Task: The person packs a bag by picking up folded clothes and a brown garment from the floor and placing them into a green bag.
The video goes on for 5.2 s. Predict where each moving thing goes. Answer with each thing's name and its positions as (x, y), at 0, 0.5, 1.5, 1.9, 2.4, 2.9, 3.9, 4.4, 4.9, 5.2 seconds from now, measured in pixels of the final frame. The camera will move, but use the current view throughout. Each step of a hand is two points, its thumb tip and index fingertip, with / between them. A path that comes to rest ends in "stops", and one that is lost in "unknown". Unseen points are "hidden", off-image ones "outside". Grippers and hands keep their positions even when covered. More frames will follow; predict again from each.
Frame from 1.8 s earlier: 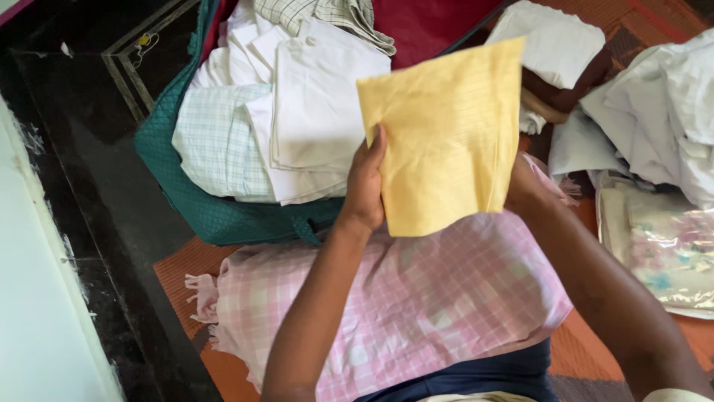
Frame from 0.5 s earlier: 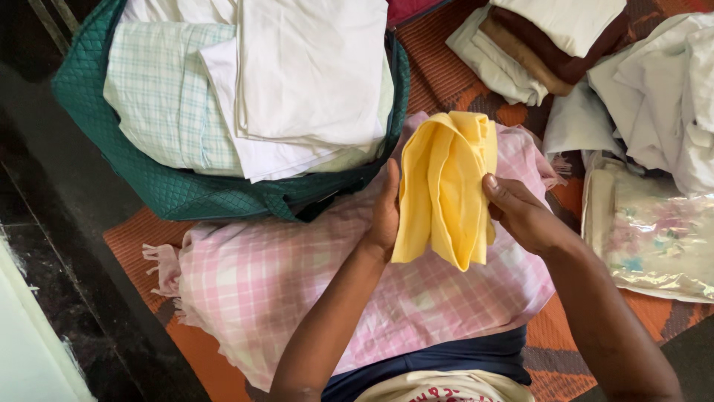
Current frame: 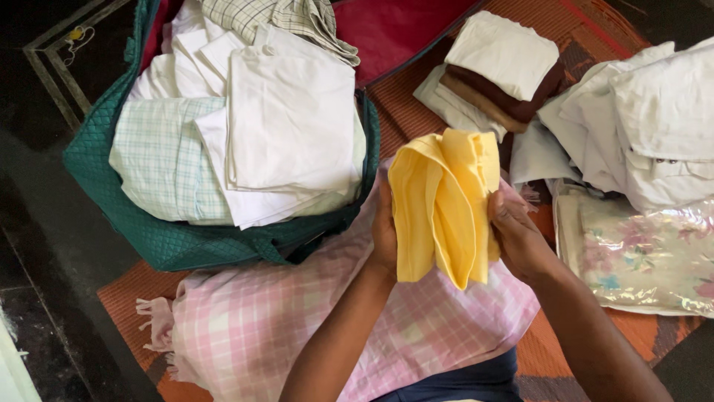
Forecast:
yellow cloth: (444, 207) (437, 211) (469, 211) (449, 220) (522, 205) (458, 218) (425, 214) (478, 209) (435, 230) (401, 213)
left hand: (379, 176)/(436, 157) (383, 183)/(433, 167) (355, 220)/(380, 208) (369, 228)/(378, 218) (422, 225)/(426, 214) (421, 220)/(432, 206) (407, 220)/(416, 201) (497, 269)/(490, 216) (378, 259)/(360, 220) (225, 256)/(226, 242)
right hand: (498, 196)/(463, 195) (480, 199)/(448, 207) (555, 189)/(549, 173) (525, 189)/(517, 184) (618, 176)/(623, 150) (497, 200)/(491, 164) (455, 222)/(452, 184) (525, 196)/(495, 191) (472, 214)/(454, 198) (428, 201)/(411, 185)

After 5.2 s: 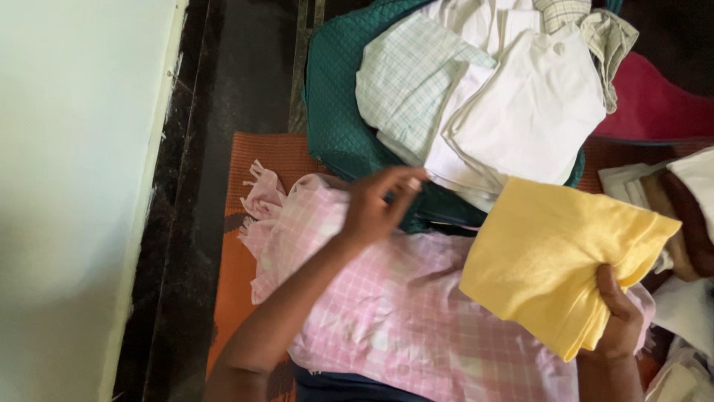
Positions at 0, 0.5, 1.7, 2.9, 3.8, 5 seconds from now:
yellow cloth: (560, 259) (602, 56) outside (440, 6) outside outside
left hand: (417, 186)/(424, 175) (401, 26)/outside outside outside (393, 19)/outside (402, 15)/outside
right hand: (610, 269)/(588, 242) (637, 107)/(654, 66) (413, 45)/(421, 23) (427, 40)/(445, 14) (425, 34)/(434, 11) (395, 51)/(407, 19)

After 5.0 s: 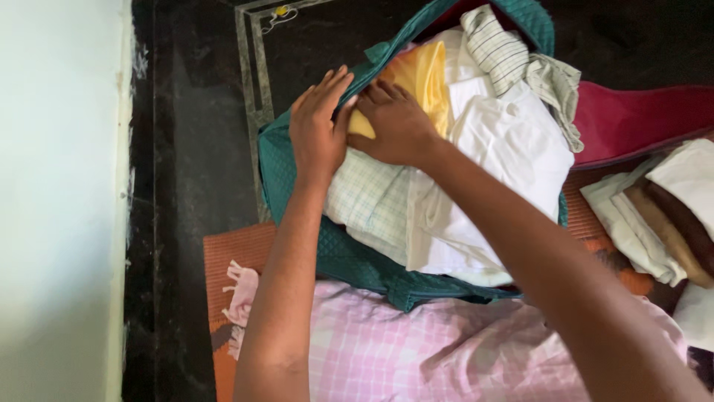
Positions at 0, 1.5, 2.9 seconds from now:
yellow cloth: (413, 84) (503, 83) (503, 83)
left hand: (350, 99)/(348, 74) (485, 23)/outside (420, 35)/(413, 31)
right hand: (351, 135)/(356, 99) (468, 109)/(507, 66) (438, 105)/(456, 62)

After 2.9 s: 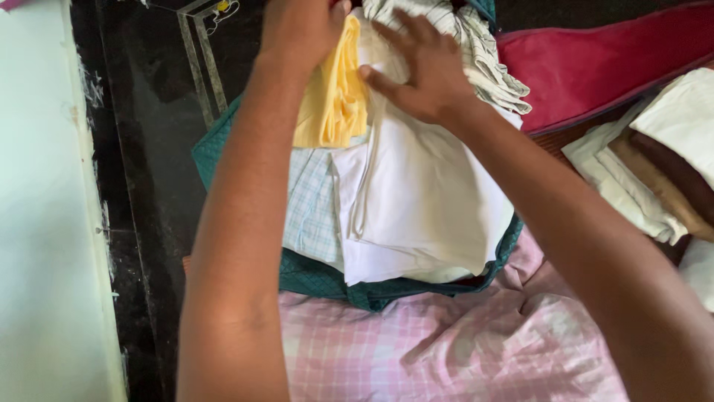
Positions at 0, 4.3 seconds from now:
yellow cloth: (335, 95) (267, 128)
left hand: (340, 3)/outside (355, 48)/(342, 41)
right hand: (369, 82)/(382, 26) (420, 210)/(423, 186)

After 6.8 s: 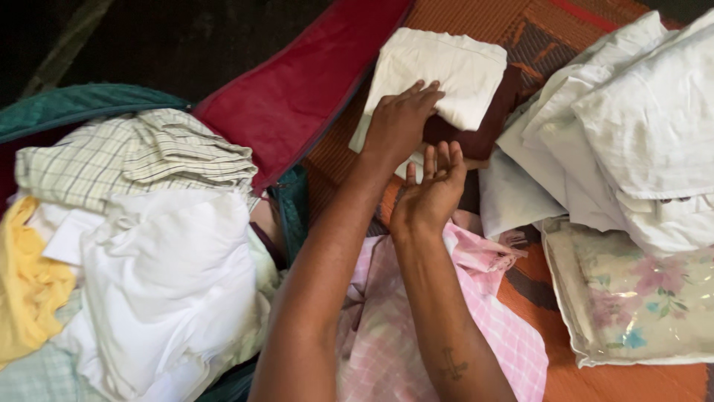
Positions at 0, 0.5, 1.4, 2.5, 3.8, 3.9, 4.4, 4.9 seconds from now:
small white folded garment: (441, 76) (421, 134) (347, 313) (375, 288) (383, 320) (389, 316) (392, 318) (400, 331)
left hand: (432, 108)/(443, 88) (400, 187)/(408, 151) (314, 301)/(362, 266) (273, 298)/(298, 260) (272, 310)/(278, 289) (276, 307)/(280, 293) (277, 344)/(275, 305) (297, 354)/(283, 336)
right hand: (460, 158)/(455, 141) (455, 148)/(425, 116) (339, 374)/(317, 331) (442, 302)/(422, 260) (401, 352)/(389, 315) (358, 361)/(341, 319) (348, 362)/(342, 314) (351, 369)/(341, 331)

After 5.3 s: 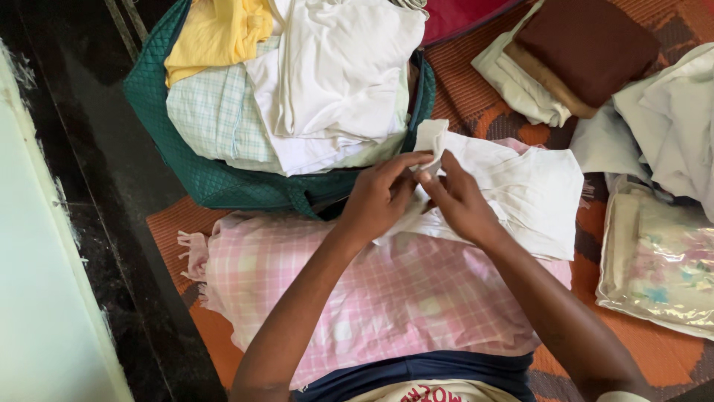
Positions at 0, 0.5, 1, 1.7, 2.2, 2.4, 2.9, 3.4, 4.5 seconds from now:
small white folded garment: (496, 192) (493, 188) (475, 188) (462, 187) (483, 185) (512, 187) (521, 196) (504, 197) (513, 205)
left hand: (414, 181)/(428, 157) (438, 210)/(415, 151) (378, 170)/(406, 164) (366, 167)/(392, 154) (428, 155)/(445, 151) (550, 203)/(540, 156) (517, 191)/(511, 153) (472, 193)/(457, 176) (549, 247)/(555, 223)
right hand: (424, 176)/(423, 157) (442, 158)/(429, 135) (433, 189)/(447, 151) (423, 207)/(437, 166) (499, 175)/(477, 148) (588, 174)/(538, 159) (558, 165)/(568, 135) (516, 167)/(512, 153) (567, 205)/(576, 175)

